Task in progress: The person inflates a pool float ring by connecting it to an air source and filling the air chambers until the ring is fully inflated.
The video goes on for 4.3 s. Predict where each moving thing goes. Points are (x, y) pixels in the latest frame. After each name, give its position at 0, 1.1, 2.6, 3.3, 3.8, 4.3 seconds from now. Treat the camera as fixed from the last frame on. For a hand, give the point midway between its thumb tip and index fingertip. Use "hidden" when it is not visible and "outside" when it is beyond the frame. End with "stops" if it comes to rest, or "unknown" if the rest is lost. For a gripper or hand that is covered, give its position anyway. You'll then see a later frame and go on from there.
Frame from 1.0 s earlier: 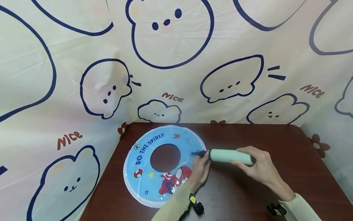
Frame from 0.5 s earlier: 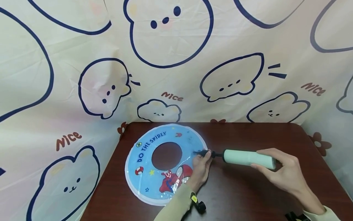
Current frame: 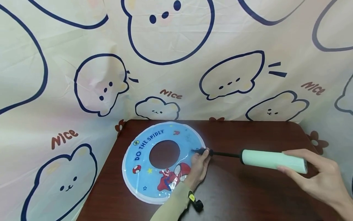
mint green hand air pump: (262, 158) (225, 154) (227, 155) (238, 156) (261, 159) (232, 155)
right hand: (278, 162) (232, 156) (234, 157) (246, 159) (273, 162) (240, 158)

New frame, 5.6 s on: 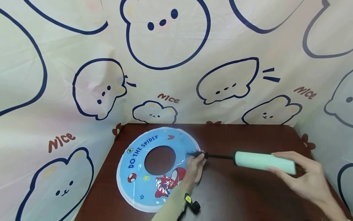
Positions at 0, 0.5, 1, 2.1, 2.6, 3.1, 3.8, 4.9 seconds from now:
mint green hand air pump: (254, 160) (230, 158) (221, 157) (258, 161) (229, 158) (221, 158) (225, 158) (244, 162)
right hand: (267, 163) (238, 159) (227, 158) (271, 162) (237, 160) (227, 160) (233, 161) (254, 164)

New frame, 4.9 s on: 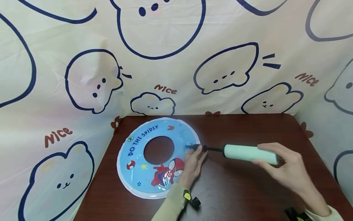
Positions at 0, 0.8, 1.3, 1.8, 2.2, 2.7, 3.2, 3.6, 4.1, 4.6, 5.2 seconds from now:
mint green hand air pump: (242, 153) (216, 148) (231, 153) (253, 154) (229, 152) (219, 153) (225, 155) (236, 156) (239, 157) (220, 152) (223, 153)
right hand: (252, 155) (220, 149) (239, 156) (267, 155) (240, 154) (225, 155) (233, 159) (246, 162) (251, 160) (227, 154) (231, 156)

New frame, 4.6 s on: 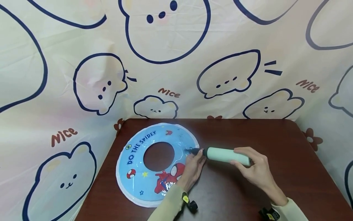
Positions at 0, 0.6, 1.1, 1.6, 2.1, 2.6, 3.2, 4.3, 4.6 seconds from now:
mint green hand air pump: (222, 155) (225, 156) (237, 160) (250, 159) (227, 155) (220, 154) (221, 157) (233, 160) (239, 161)
left hand: (198, 149) (199, 150) (198, 149) (198, 149) (200, 150) (199, 150) (190, 144) stops
right hand: (229, 157) (233, 159) (250, 164) (265, 163) (236, 158) (227, 157) (228, 161) (242, 166) (251, 168)

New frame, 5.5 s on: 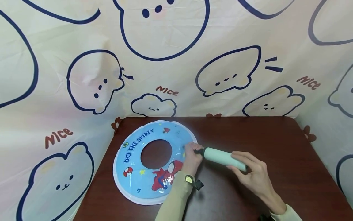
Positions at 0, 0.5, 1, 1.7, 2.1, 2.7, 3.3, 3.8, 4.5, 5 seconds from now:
mint green hand air pump: (221, 158) (225, 158) (237, 163) (225, 160) (219, 158) (230, 162) (251, 162) (228, 159) (224, 158) (235, 164)
right hand: (227, 162) (232, 164) (247, 170) (232, 166) (223, 162) (238, 170) (263, 165) (236, 159) (227, 162) (245, 172)

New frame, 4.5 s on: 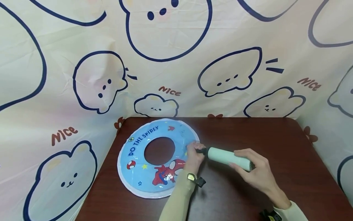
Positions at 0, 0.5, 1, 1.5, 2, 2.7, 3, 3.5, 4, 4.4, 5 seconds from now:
mint green hand air pump: (226, 157) (237, 163) (254, 166) (226, 155) (224, 154) (241, 160) (252, 162) (224, 154) (225, 153) (234, 159) (252, 165)
right hand: (229, 161) (246, 170) (268, 172) (232, 158) (229, 157) (251, 167) (263, 169) (228, 157) (229, 156) (240, 164) (264, 170)

